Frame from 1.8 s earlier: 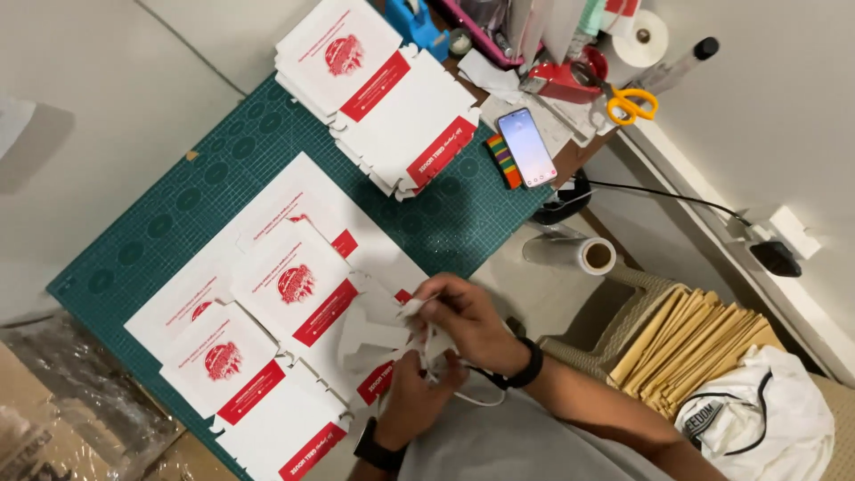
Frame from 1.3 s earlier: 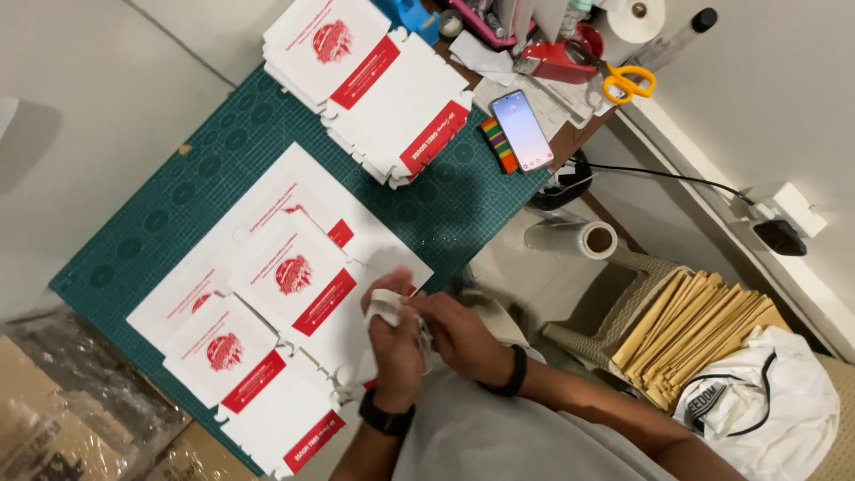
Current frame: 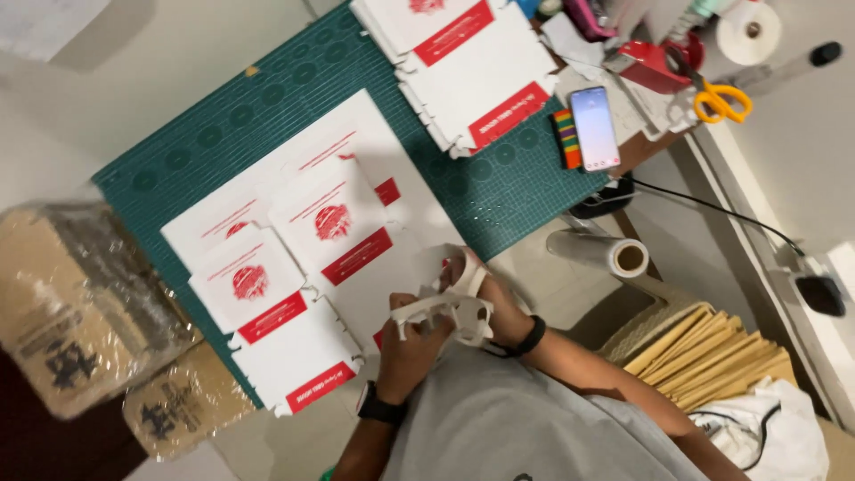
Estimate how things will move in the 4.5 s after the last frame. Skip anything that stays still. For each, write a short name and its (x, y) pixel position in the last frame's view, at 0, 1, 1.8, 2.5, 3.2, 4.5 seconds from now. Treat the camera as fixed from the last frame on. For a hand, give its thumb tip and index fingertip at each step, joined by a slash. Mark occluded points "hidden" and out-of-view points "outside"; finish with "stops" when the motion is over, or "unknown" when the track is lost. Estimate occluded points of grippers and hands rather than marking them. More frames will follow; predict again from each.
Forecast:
white cardboard scrap strips: (452, 305) (537, 295) (553, 269) (454, 302) (435, 342) (528, 337)
left hand: (451, 320)/(420, 310) (539, 313)/(549, 260) (563, 318)/(544, 233) (463, 309)/(448, 273) (445, 310)/(450, 291) (419, 286)/(422, 268)
right hand: (456, 281)/(446, 275) (530, 309)/(501, 256) (546, 267)/(560, 292) (488, 352)/(483, 257) (432, 355)/(416, 291) (498, 331)/(521, 343)

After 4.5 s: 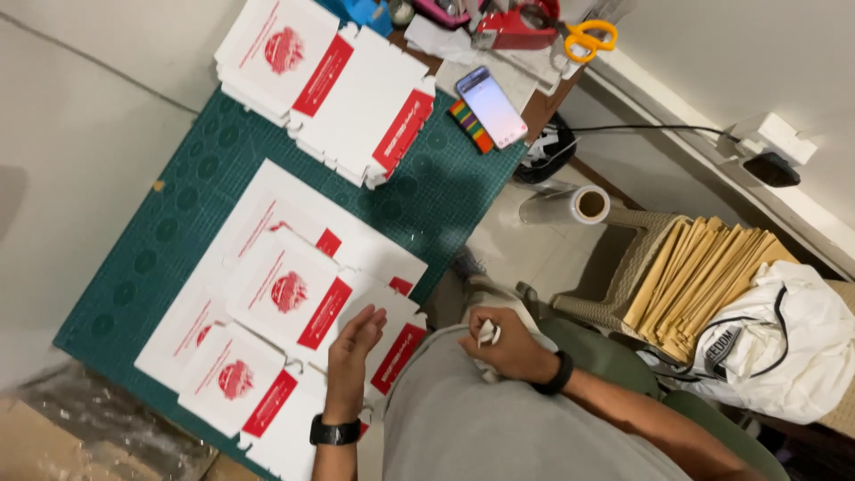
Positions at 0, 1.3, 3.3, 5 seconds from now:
red and white die-cut box blank: (271, 404) (271, 404) (246, 371) (278, 78)
left hand: (371, 325)/(373, 305) (372, 326)/(369, 321) (341, 435)/(351, 428) (359, 132)/(372, 138)
right hand: (459, 338)/(482, 341) (572, 181)/(581, 183) (529, 222)/(522, 218) (583, 214)/(589, 213)

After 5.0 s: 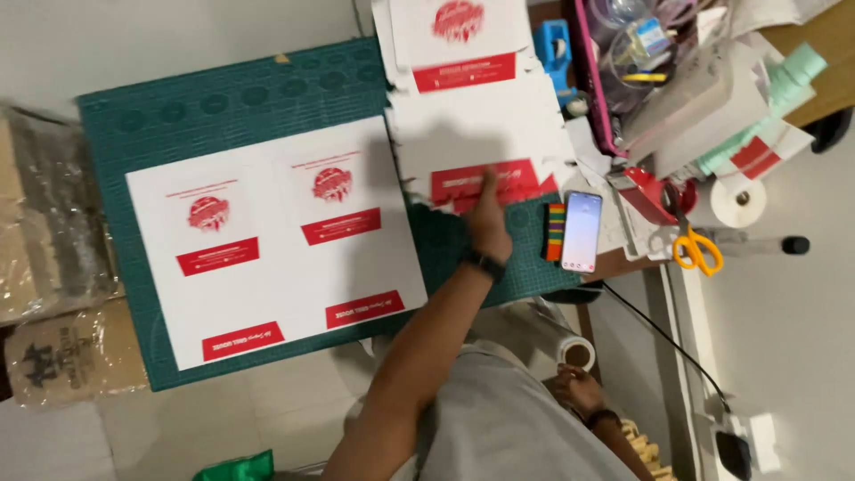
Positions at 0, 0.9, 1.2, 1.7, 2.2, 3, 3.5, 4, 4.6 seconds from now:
red and white die-cut box blank: (468, 87) (463, 113) stops
large printed cardboard sheet: (277, 243) (277, 243) (277, 243) (276, 243) (273, 267) (282, 266) (270, 275) (277, 271) (277, 263)
left hand: (489, 178)/(490, 187) (244, 371)/(239, 368) (287, 355)/(290, 351) (313, 346)/(330, 349) (321, 353)/(325, 354) (340, 344)/(351, 344) (349, 352)/(352, 354) (352, 367)/(357, 372) (346, 349)/(357, 378)
right hand: (574, 367)/(579, 370) (451, 307)/(458, 313) (406, 297)/(428, 281) (390, 293)/(395, 287) (383, 327)/(392, 317) (356, 350)/(310, 289) (342, 361)/(308, 292) (353, 336)/(309, 293) (410, 311)/(414, 317)

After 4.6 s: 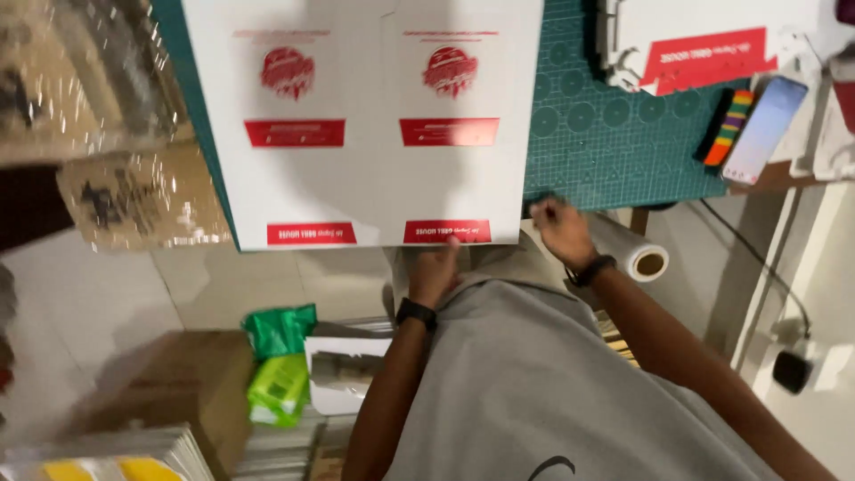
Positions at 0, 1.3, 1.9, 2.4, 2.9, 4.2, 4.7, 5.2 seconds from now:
left hand: (454, 237)/(458, 266) (494, 238)/(509, 161) (475, 233)/(507, 165) (431, 208)/(422, 165) (357, 210)/(336, 179) (481, 64)/(437, 20) (512, 65)/(443, 3) (506, 129)/(458, 47)
right hand: (526, 203)/(525, 210) (505, 230)/(484, 255) (496, 237)/(490, 269) (522, 188)/(537, 173) (507, 78)/(532, 85) (484, 80)/(492, 68) (499, 99)/(501, 83) (530, 56)/(512, 88)

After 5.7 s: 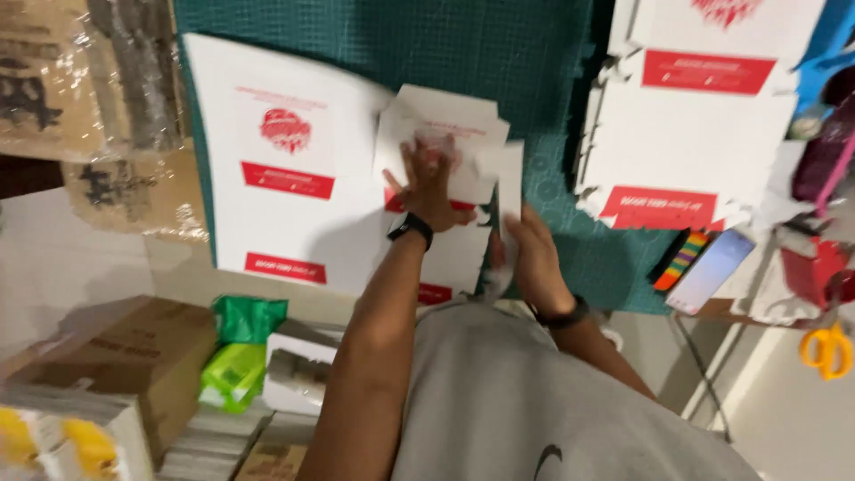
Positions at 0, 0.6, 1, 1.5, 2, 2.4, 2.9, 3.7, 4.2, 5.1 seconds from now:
large printed cardboard sheet: (345, 187) (344, 185) (338, 181) (267, 208) (330, 178) (363, 183) (356, 188) (350, 179) (351, 183) (357, 179)
left hand: (476, 219)/(446, 137) (384, 105)/(370, 80) (369, 113)/(359, 104) (257, 197)/(219, 207) (337, 168)/(311, 114) (324, 274)/(323, 278) (334, 292)/(330, 295) (377, 289)/(373, 290) (379, 294)/(375, 293) (334, 268)/(343, 279)
right hand: (509, 213)/(496, 224) (481, 195)/(496, 189) (376, 194)/(380, 221) (373, 193)/(382, 212) (384, 193)/(380, 217) (375, 235)/(376, 253) (362, 269)/(380, 283) (375, 286)/(385, 280) stops

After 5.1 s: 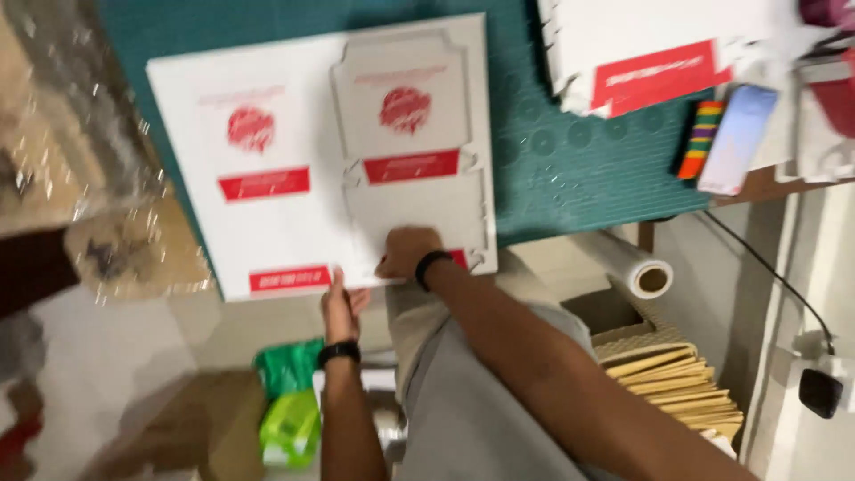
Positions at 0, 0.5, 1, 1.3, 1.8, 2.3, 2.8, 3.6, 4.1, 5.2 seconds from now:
red and white die-cut box blank: (412, 167) (412, 167) (412, 167) (412, 167) (412, 167) (412, 167) (412, 167) (460, 211) (854, 151) outside
left hand: (336, 266)/(351, 279) (357, 276)/(362, 299) (344, 282)/(347, 290) (351, 261)/(356, 282) (346, 269)/(351, 287) (390, 287)/(381, 288) (453, 282)/(454, 273) (390, 281)/(391, 266) (462, 277)/(451, 243) (316, 278)/(315, 272)
right hand: (382, 264)/(395, 257) (381, 261)/(393, 261) (379, 260)/(393, 259) (376, 264)/(394, 263) (376, 263)/(396, 261) (488, 249)/(502, 251) (483, 264)/(501, 260) (523, 279)/(523, 284) outside (425, 257)/(413, 220)

